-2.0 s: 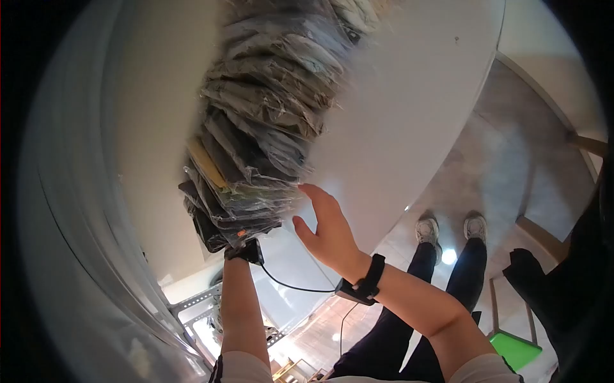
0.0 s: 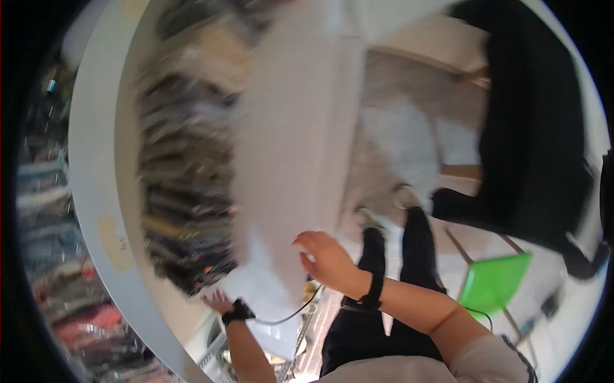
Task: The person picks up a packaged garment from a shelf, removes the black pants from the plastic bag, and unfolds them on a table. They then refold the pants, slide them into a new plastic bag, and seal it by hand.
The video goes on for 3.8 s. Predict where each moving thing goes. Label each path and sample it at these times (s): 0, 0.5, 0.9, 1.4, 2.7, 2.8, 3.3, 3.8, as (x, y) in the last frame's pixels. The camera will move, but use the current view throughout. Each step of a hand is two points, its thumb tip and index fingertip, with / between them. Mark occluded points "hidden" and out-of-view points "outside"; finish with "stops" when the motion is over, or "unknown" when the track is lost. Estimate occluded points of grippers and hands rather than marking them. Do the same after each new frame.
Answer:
gray garment in clear plastic bag: hidden hidden (597, 212) hidden (263, 341) (235, 335) (219, 307) (211, 304)
left hand: (202, 296)/(207, 291) (368, 250)/(368, 258) (586, 215)/(577, 192) (593, 202)/(584, 196) (245, 344)/(239, 334) (218, 331)/(217, 323) (186, 290)/(193, 274) (182, 297)/(186, 278)
right hand: (304, 255)/(297, 244) (562, 262)/(563, 253) unknown

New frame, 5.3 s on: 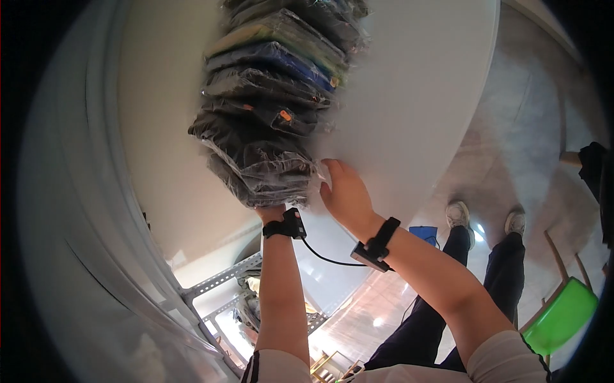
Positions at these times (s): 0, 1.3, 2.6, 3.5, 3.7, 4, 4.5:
green chair with wooden frame: (560, 317) (560, 317) hidden (570, 330) (569, 330) (567, 330) hidden

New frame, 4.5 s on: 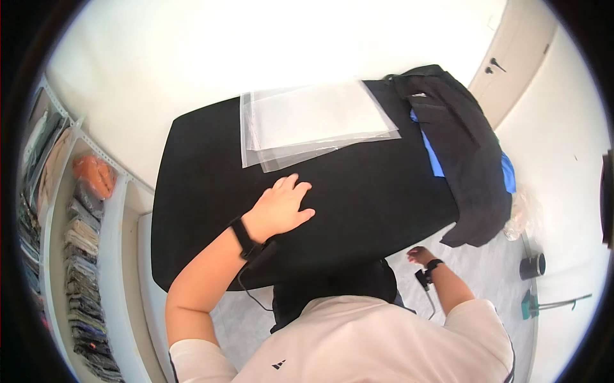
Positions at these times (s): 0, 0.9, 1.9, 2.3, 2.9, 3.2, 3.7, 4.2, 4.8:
black pants with white logo: (462, 153) (450, 151) (477, 161) (463, 228) (427, 209) (442, 212) (509, 234) (505, 248) (503, 247)
left hand: (312, 210)/(309, 191) (309, 178)/(296, 159) (329, 225)/(330, 185) (401, 214)/(411, 176) (426, 197)/(420, 176) (429, 192)/(425, 175) (528, 179)/(524, 164) (539, 189)/(537, 182) (543, 191)/(543, 183)
right hand: (408, 253)/(405, 253) (492, 137)/(494, 140) (532, 118)/(530, 118) (532, 195)/(525, 200) (469, 215)/(478, 193) (513, 200)/(515, 195) (583, 240)/(580, 234) (567, 279)/(578, 262) (568, 282)/(570, 274)

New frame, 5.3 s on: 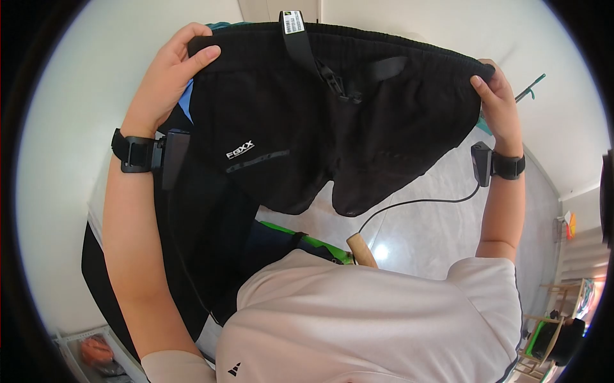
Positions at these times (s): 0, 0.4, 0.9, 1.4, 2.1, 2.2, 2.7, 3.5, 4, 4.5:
black pants with white logo: (334, 120) (351, 159) (339, 162) (315, 166) (292, 139) (303, 141) (299, 132) (158, 230) (144, 239) (159, 234)
left hand: (218, 49)/(217, 40) (138, 155)/(119, 180) (280, 96)/(272, 78) (259, 102)/(258, 93) (282, 79)/(269, 28) (286, 83)/(278, 56) (284, 70)/(268, 48) unknown
right hand: (472, 75)/(465, 65) (539, 168)/(532, 157) (315, 68)/(296, 60) (284, 99)/(275, 89) (300, 56)/(302, 45) (310, 67)/(311, 54) (352, 174)/(350, 157) (341, 189)/(334, 180) (356, 110)/(357, 103) (201, 90)/(197, 84)

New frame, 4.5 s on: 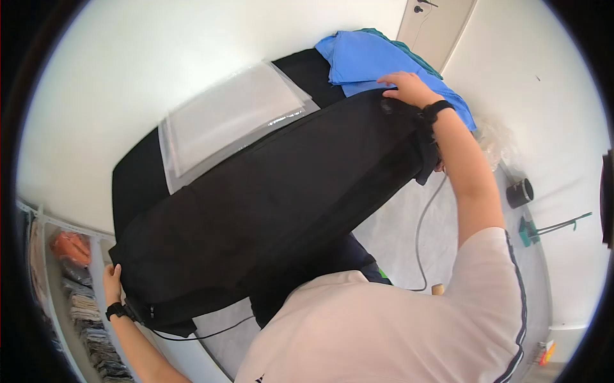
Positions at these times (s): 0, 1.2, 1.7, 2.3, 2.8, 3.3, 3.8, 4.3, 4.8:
black pants with white logo: (269, 196) (275, 194) (270, 203) (236, 230) (230, 226) (235, 224) (240, 216) (246, 213) (234, 217)
left hand: (117, 266)/(115, 264) (213, 287)/(217, 267) (247, 285)/(247, 268) (258, 280)/(269, 269) (257, 281)/(268, 270) (254, 285)/(259, 267) (225, 262)/(220, 260) (221, 250)/(214, 263) (222, 255)/(215, 264)
right hand: (390, 93)/(386, 85) (409, 81)/(414, 80) (430, 79)/(430, 81) (210, 193)/(212, 176) (197, 183)/(202, 182) (266, 258)/(251, 240) (299, 219)/(298, 212) (323, 192)/(335, 190) (246, 231)/(257, 227)

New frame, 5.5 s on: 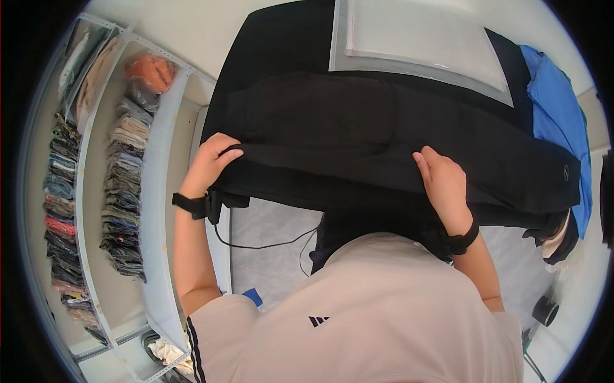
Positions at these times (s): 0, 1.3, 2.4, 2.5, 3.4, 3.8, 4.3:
black pants with white logo: (398, 139) (388, 137) (444, 149) (442, 145) (426, 147) (425, 147) (418, 144)
left hand: (239, 153)/(238, 149) (257, 148)/(235, 135) (291, 155)/(251, 129) (292, 155)/(252, 129) unknown
right hand: (415, 156)/(429, 168) (347, 194)/(337, 166) (554, 202)/(563, 204) (560, 199)/(562, 199) (490, 195)/(493, 158) (523, 192)/(537, 169) (517, 186)/(511, 175)

